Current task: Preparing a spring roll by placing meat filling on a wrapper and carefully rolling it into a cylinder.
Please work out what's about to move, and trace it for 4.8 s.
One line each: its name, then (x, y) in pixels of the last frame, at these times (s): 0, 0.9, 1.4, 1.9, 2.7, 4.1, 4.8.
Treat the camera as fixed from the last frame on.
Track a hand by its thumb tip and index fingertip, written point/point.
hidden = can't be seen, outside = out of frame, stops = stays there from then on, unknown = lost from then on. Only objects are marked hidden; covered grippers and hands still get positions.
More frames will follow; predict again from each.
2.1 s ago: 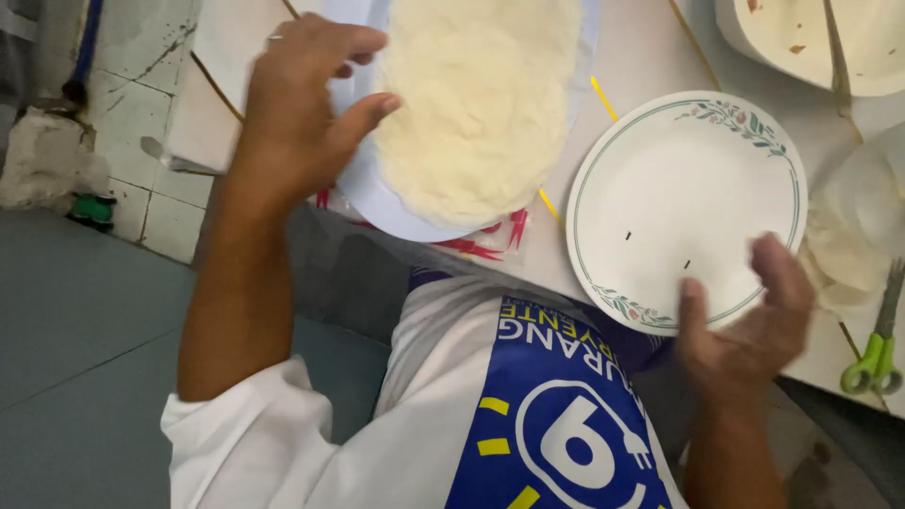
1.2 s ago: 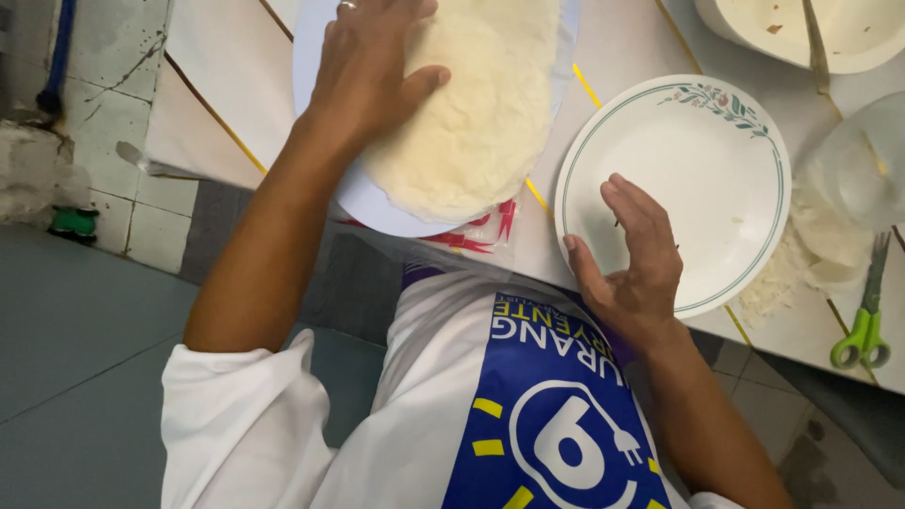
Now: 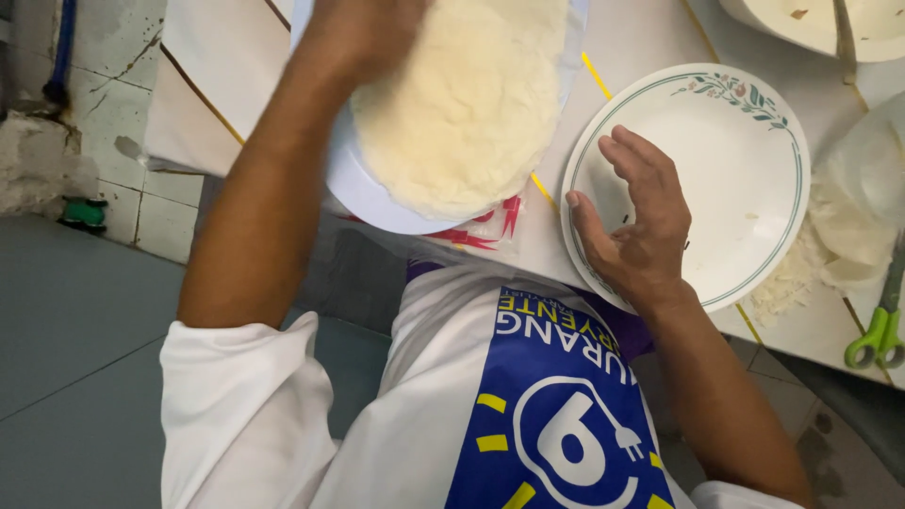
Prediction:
thin translucent spring roll wrapper: (458, 85) (459, 80) (459, 82) (451, 94) (446, 70) (423, 60) (444, 61)
left hand: (429, 5)/(408, 17) (422, 25)/(424, 26) (426, 19)/(424, 24) (428, 18)/(429, 13) (433, 57)/(437, 16) (418, 49)/outside (445, 40)/(445, 22)
right hand: (576, 191)/(604, 145) (567, 196)/(588, 152) (569, 201)/(593, 161) (576, 151)/(595, 102) outside/(572, 4) outside outside

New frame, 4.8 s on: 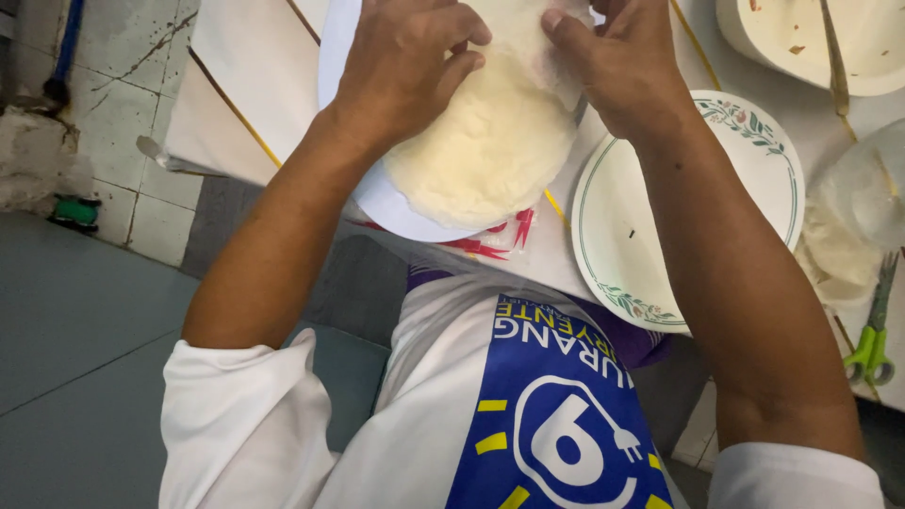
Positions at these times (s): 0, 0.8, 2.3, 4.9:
thin translucent spring roll wrapper: (498, 78) (485, 84) (500, 74) (480, 112)
left hand: (477, 58)/(480, 41) (412, 70)/(393, 20) (465, 72)/(458, 67) (440, 82)/(393, 83)
right hand: (551, 13)/outside (551, 26)/(562, 24) (544, 54)/(561, 7) (521, 183)/(517, 159)

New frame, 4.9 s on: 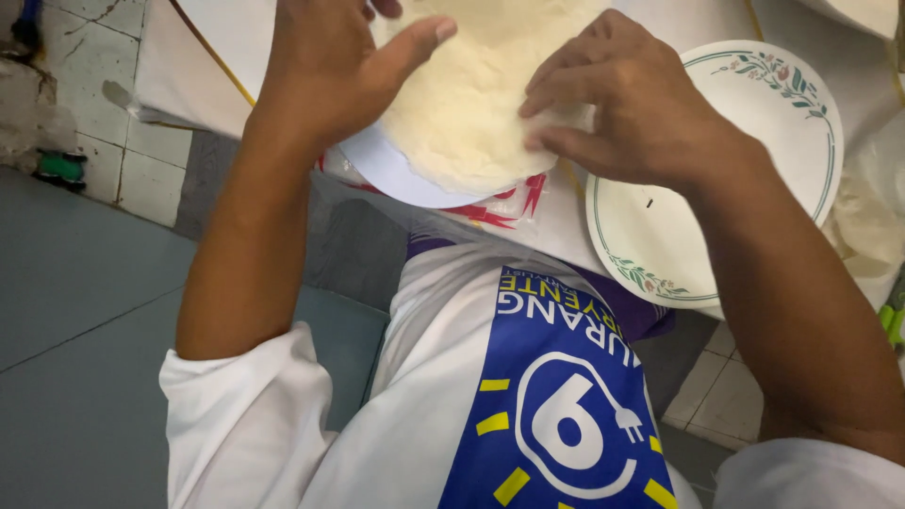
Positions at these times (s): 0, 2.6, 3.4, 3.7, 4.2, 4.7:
thin translucent spring roll wrapper: (488, 59) (457, 49) (456, 26) (469, 51) (498, 41) (507, 30)
left hand: (443, 20)/(387, 20) (391, 51)/(385, 3) (407, 0)/(383, 10) (398, 9)/(379, 8) (434, 78)/(429, 24) (463, 99)/(455, 63)
right hand: (532, 145)/(529, 117) outside (454, 105)/(449, 67) (490, 47)/(483, 26) outside unknown

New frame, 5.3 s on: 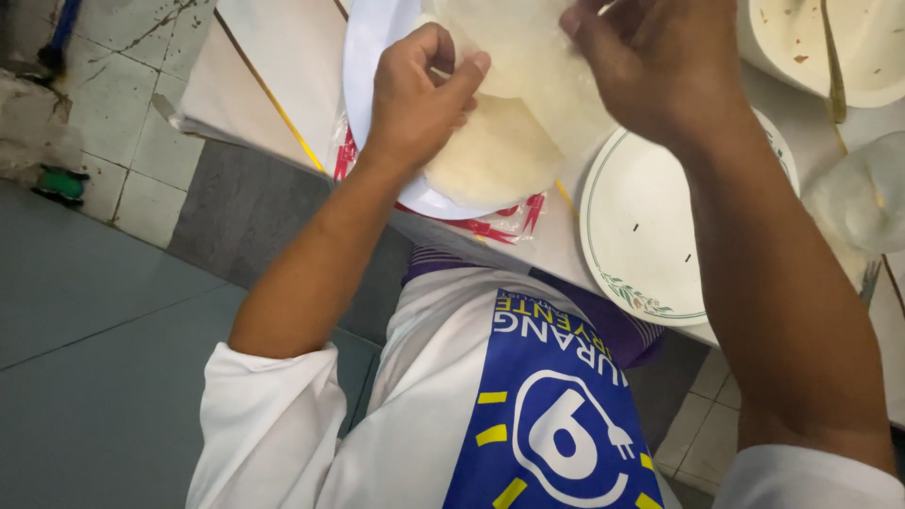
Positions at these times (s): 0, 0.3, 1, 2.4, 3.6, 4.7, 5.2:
thin translucent spring roll wrapper: (534, 54) (549, 53) (582, 24) (617, 11) hidden (658, 191) (669, 219)
pale spring roll wrapper sheet: hidden hidden (491, 42) (472, 26) (483, 20) hidden hidden
left hand: (485, 54)/(447, 80) (487, 69)/(443, 85) (479, 36)/(443, 48) (468, 8)/(459, 11) outside unknown
right hand: (572, 10)/(585, 12) outside/(620, 4) outside (681, 4)/outside unknown

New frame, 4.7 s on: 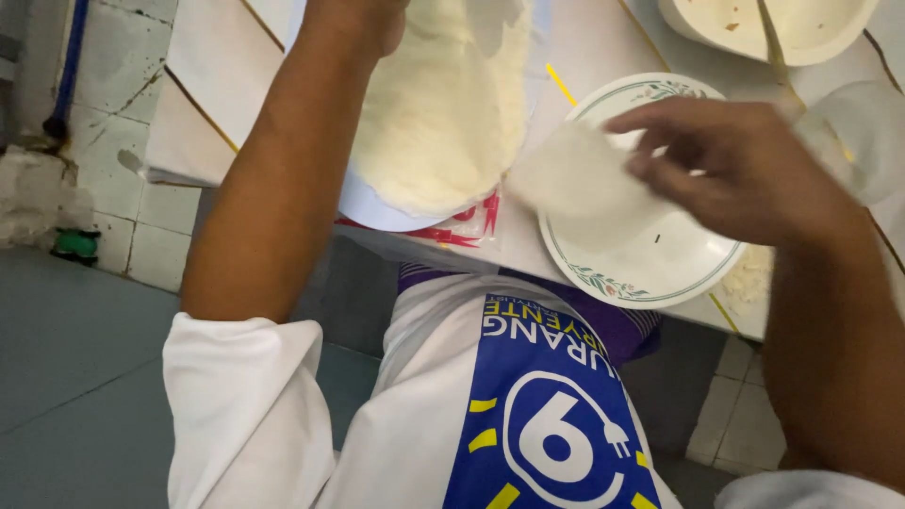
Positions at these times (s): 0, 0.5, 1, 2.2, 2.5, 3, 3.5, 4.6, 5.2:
thin translucent spring roll wrapper: (587, 184) (602, 210) (700, 248) (705, 216) (708, 199) (667, 219) (667, 217) (658, 214) (686, 185)
pale spring roll wrapper sheet: hidden hidden (491, 35) (469, 119) stops
right hand: (631, 169)/(612, 133) (638, 191)/(615, 163) (760, 256)/(738, 212) (750, 208)/(759, 171) (739, 227)/(755, 175) (705, 244)/(733, 192) (727, 224)/(740, 182) (705, 218)/(713, 202) (681, 236)/(694, 209)

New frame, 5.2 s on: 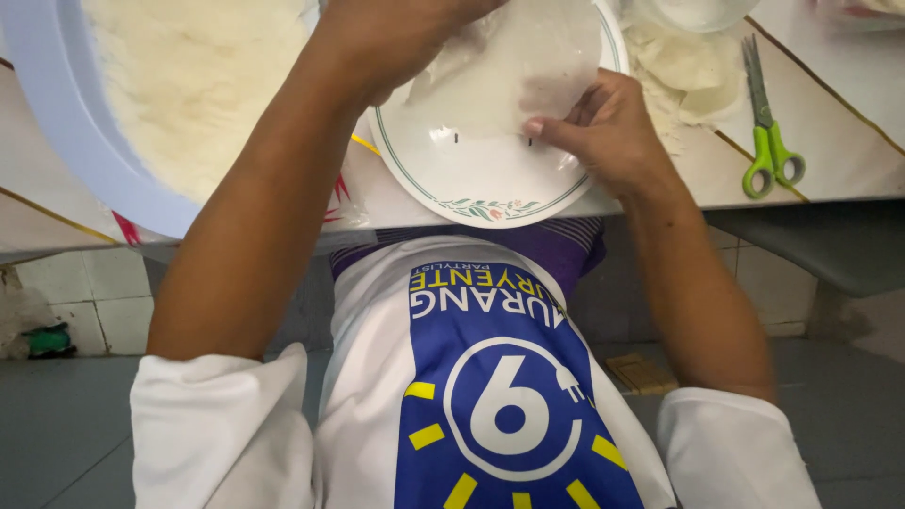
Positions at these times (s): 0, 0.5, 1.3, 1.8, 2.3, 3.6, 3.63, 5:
thin translucent spring roll wrapper: (509, 68) (508, 54) (512, 119) (493, 124) (500, 115) (498, 110) stops
right hand: (523, 129)/(533, 92) (541, 84)/(533, 73) (518, 34)/(523, 26) (495, 45)/(490, 36) (536, 43)/(558, 27) (551, 51)/(577, 52) (551, 51)/(575, 50) (549, 63)/(577, 44)

